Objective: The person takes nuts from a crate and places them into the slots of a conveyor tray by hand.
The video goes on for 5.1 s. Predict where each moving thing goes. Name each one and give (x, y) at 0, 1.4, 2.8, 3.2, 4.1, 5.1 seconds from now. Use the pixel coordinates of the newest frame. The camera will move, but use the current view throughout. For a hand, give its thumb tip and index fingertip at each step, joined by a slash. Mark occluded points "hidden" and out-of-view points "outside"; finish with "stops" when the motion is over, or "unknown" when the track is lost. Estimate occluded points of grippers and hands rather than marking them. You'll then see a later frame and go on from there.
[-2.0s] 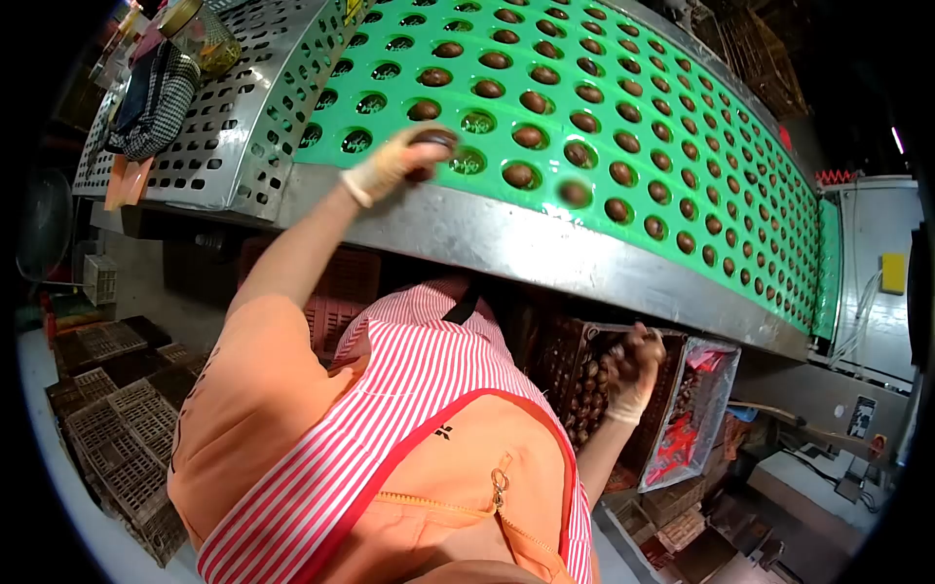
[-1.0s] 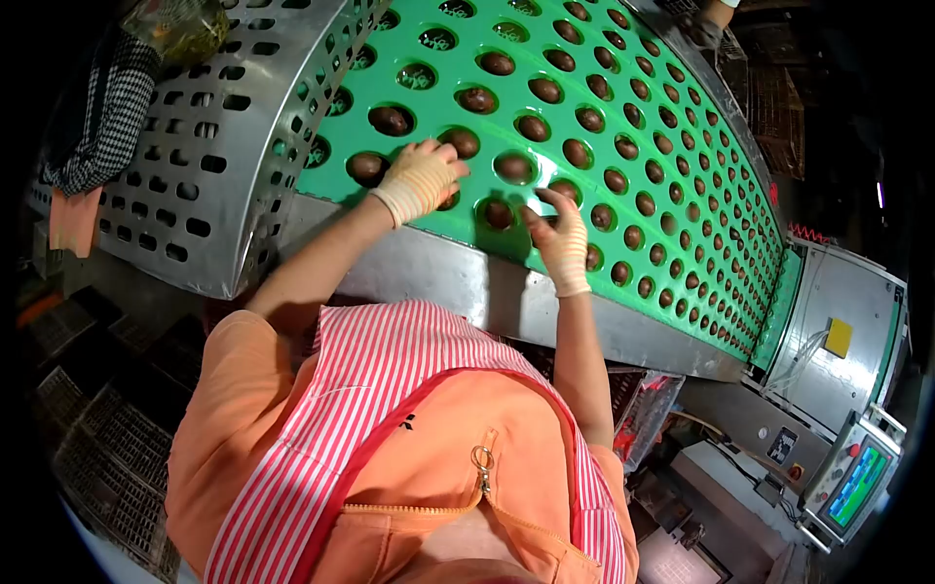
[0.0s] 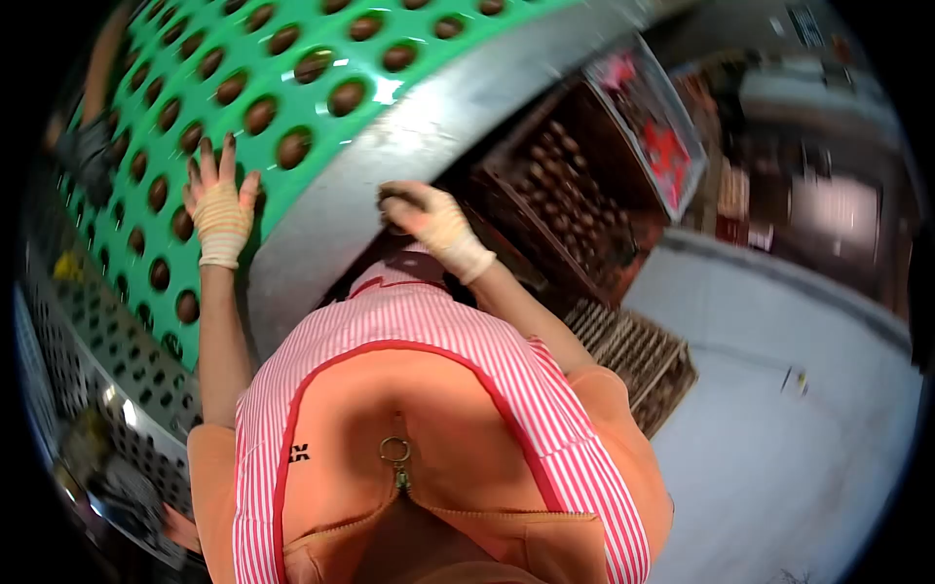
handful of brown nuts: hidden (535, 166) (549, 157) (171, 186) hidden hidden
handful of brown nuts: hidden (581, 197) (556, 170) (389, 140) (399, 130) (279, 171)
left hand: (251, 172)/(227, 137) (552, 189)/(551, 178) (564, 171)/(553, 150) (185, 190)/(185, 164) (108, 252)/(105, 235) (187, 220)/(168, 207)
right hand: (385, 207)/(379, 193) (565, 209)/(573, 190) (573, 137)/(547, 127) (407, 122)/(375, 111) (440, 113)/(396, 117) (254, 154)/(257, 148)

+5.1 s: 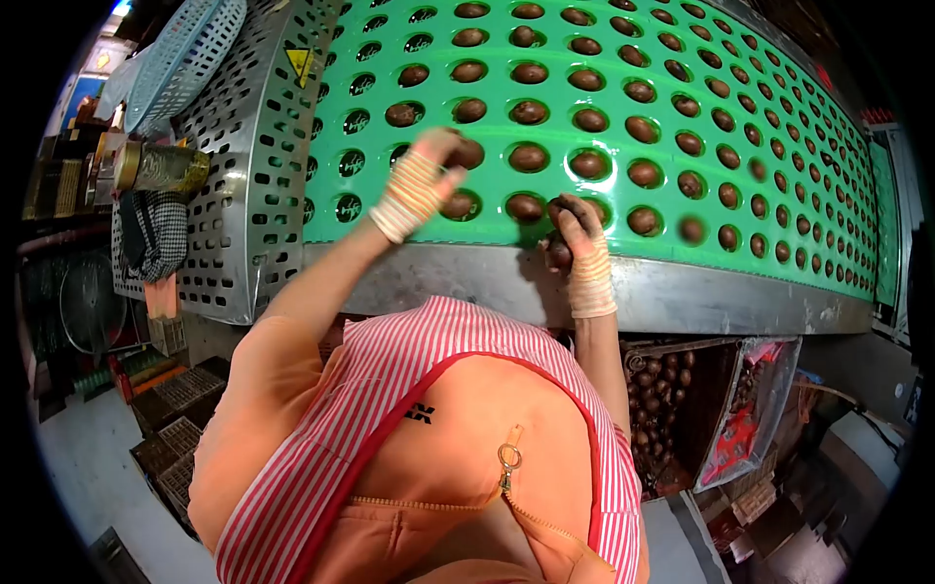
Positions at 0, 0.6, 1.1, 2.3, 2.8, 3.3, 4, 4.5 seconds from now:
handful of brown nuts: hidden hidden hidden hidden (660, 374) (729, 371) (576, 122) hidden
handful of brown nuts: hidden hidden hidden hidden (662, 405) (705, 423) (648, 134) hidden
left hand: (463, 173)/(460, 144) (438, 144)/(434, 118) (583, 126)/(596, 105) (656, 397)/(675, 380) (646, 383)/(660, 383) (740, 381)/(741, 359) (584, 144)/(583, 108) (575, 88)/(590, 71)
right hand: (566, 209)/(561, 197) (527, 198)/(540, 181) (626, 252)/(655, 234) (653, 396)/(662, 398) (653, 400)/(666, 399) (726, 432)/(722, 409) (631, 141)/(652, 121) (657, 100)/(663, 81)

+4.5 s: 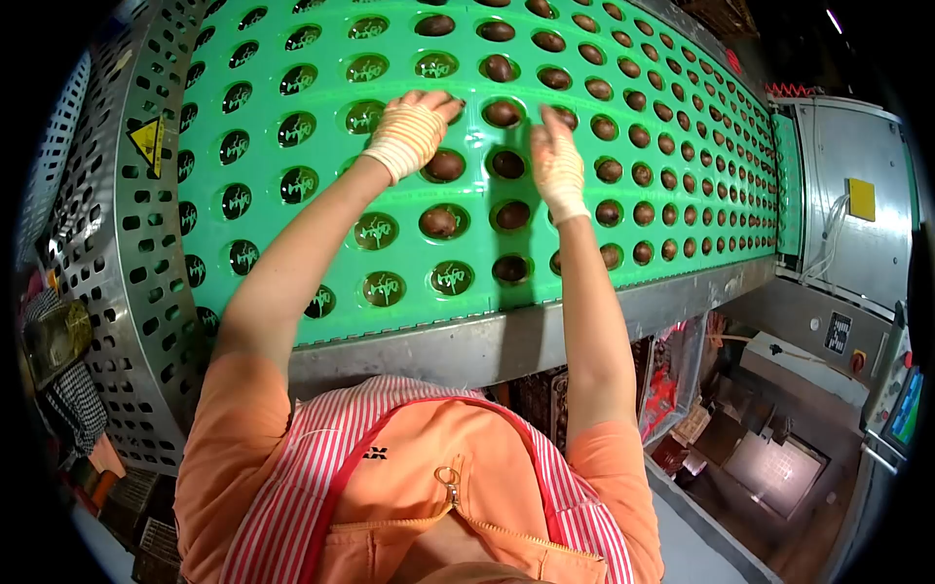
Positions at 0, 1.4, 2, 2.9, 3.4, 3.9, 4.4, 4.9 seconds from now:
handful of brown nuts: hidden hidden hidden hidden hidden hidden (575, 419) (503, 372)
handful of brown nuts: hidden hidden hidden hidden (561, 406) (559, 399) (578, 419) (558, 354)
left hand: (440, 128)/(457, 104) (623, 389)/(635, 372) (603, 364)/(602, 353) (555, 396)/(562, 382) (540, 403)/(547, 383) (537, 402)/(535, 381) (568, 434)/(569, 423) (517, 398)/(525, 354)
right hand: (534, 132)/(542, 107) (568, 401)/(578, 399) (606, 398)/(600, 395) (566, 411)/(577, 399) (553, 416)/(562, 391) (550, 407)/(561, 386) (579, 416)/(581, 402) (546, 362)/(558, 318)

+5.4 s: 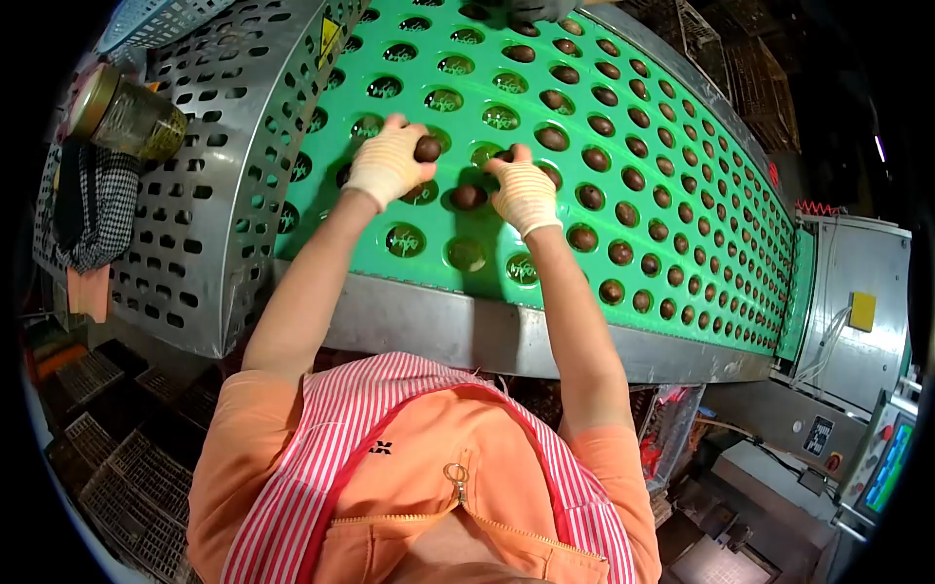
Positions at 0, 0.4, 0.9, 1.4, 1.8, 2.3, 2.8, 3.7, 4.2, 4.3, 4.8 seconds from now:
handful of brown nuts: (504, 164) (495, 114) hidden hidden hidden hidden hidden hidden hidden hidden hidden
handful of brown nuts: hidden hidden hidden hidden hidden hidden (567, 402) (502, 297) (365, 126) (367, 124) hidden
handful of brown nuts: hidden hidden hidden hidden hidden (562, 461) (560, 456) (607, 451) (615, 374) (603, 369) (472, 255)
left hand: (431, 173)/(421, 140) (467, 99)/(467, 87) (438, 149)/(444, 131) (500, 184)/(508, 150) (613, 304)/(632, 272) (559, 429)/(572, 424) (559, 417)/(567, 409) (515, 303)/(516, 281) (384, 127)/(365, 110) (390, 109)/(365, 102) (410, 115)/(400, 86)
right hand: (504, 196)/(487, 171) (491, 128)/(481, 108) (475, 212)/(467, 195) (546, 361)/(563, 349) (571, 470)/(575, 470) (563, 456)/(563, 458) (552, 454)/(564, 448) (632, 458)/(624, 443) (620, 378)/(631, 348) (605, 376)/(618, 341) (455, 270)/(471, 243)

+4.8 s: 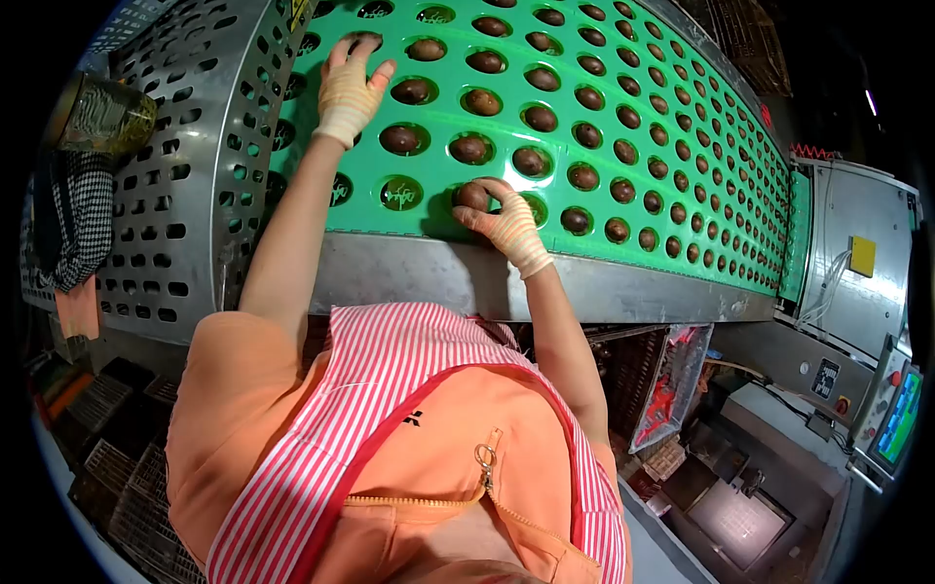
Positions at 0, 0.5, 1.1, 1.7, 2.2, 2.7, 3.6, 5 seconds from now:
handful of brown nuts: (473, 200) (453, 198) hidden hidden hidden hidden hidden hidden
handful of brown nuts: hidden hidden hidden (585, 406) (576, 381) (648, 392) (630, 287) (629, 297)
left hand: (393, 63)/(379, 37) (322, 145)/(329, 125) (481, 213)/(487, 200) (436, 189)/(424, 147) (442, 305)/(429, 280) (601, 359)/(605, 335) (335, 168)/(338, 142) (357, 138)/(353, 121)
right hand: (457, 217)/(470, 188) (440, 203)/(435, 165) (555, 303)/(564, 286) (586, 400)/(588, 398) (574, 374)/(586, 380) (645, 384)/(664, 378) (657, 294)/(653, 274) (656, 286)/(652, 279)

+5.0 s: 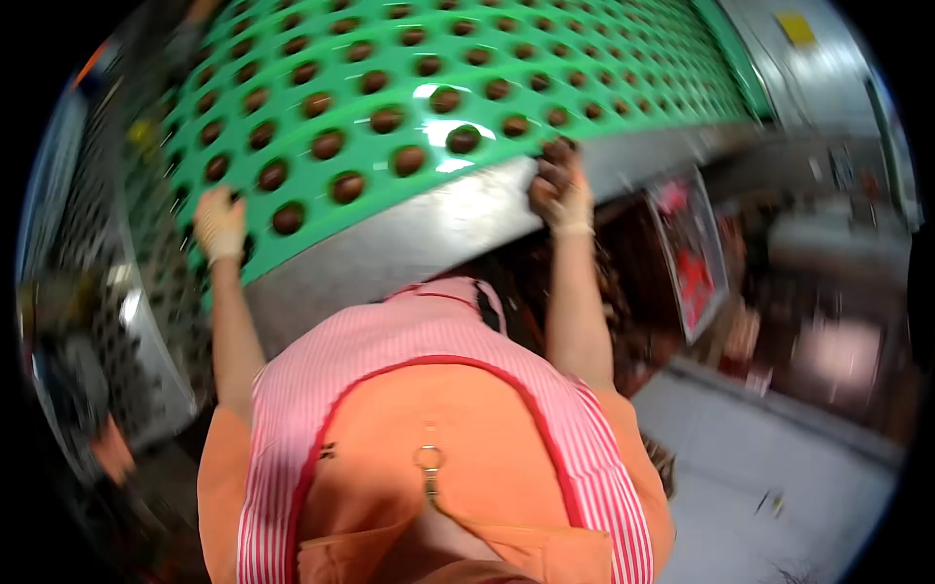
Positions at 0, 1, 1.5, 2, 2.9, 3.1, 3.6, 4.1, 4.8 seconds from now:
handful of brown nuts: (552, 175) (647, 310) hidden hidden hidden hidden hidden hidden hidden
handful of brown nuts: hidden hidden (597, 262) (580, 276) (482, 221) (339, 168) (377, 93) hidden hidden
handful of nuts with one pale nut: hidden hidden (611, 309) (604, 303) (647, 290) (618, 214) (448, 67) hidden hidden
left hand: (238, 202)/(229, 192) (654, 261)/(639, 250) (590, 277)/(594, 263) (585, 293)/(580, 271) (499, 208)/(486, 199) (342, 145)/(334, 140) (395, 98)/(372, 83) (385, 75)/(382, 46) (412, 96)/(412, 72)
right hand: (571, 147)/(564, 143) (645, 304)/(654, 307) (605, 303)/(614, 304) (599, 307)/(608, 298) (651, 286)/(642, 273) (616, 206)/(611, 194) (440, 81)/(450, 58) (421, 42)/(420, 29) (693, 260)/(688, 255)

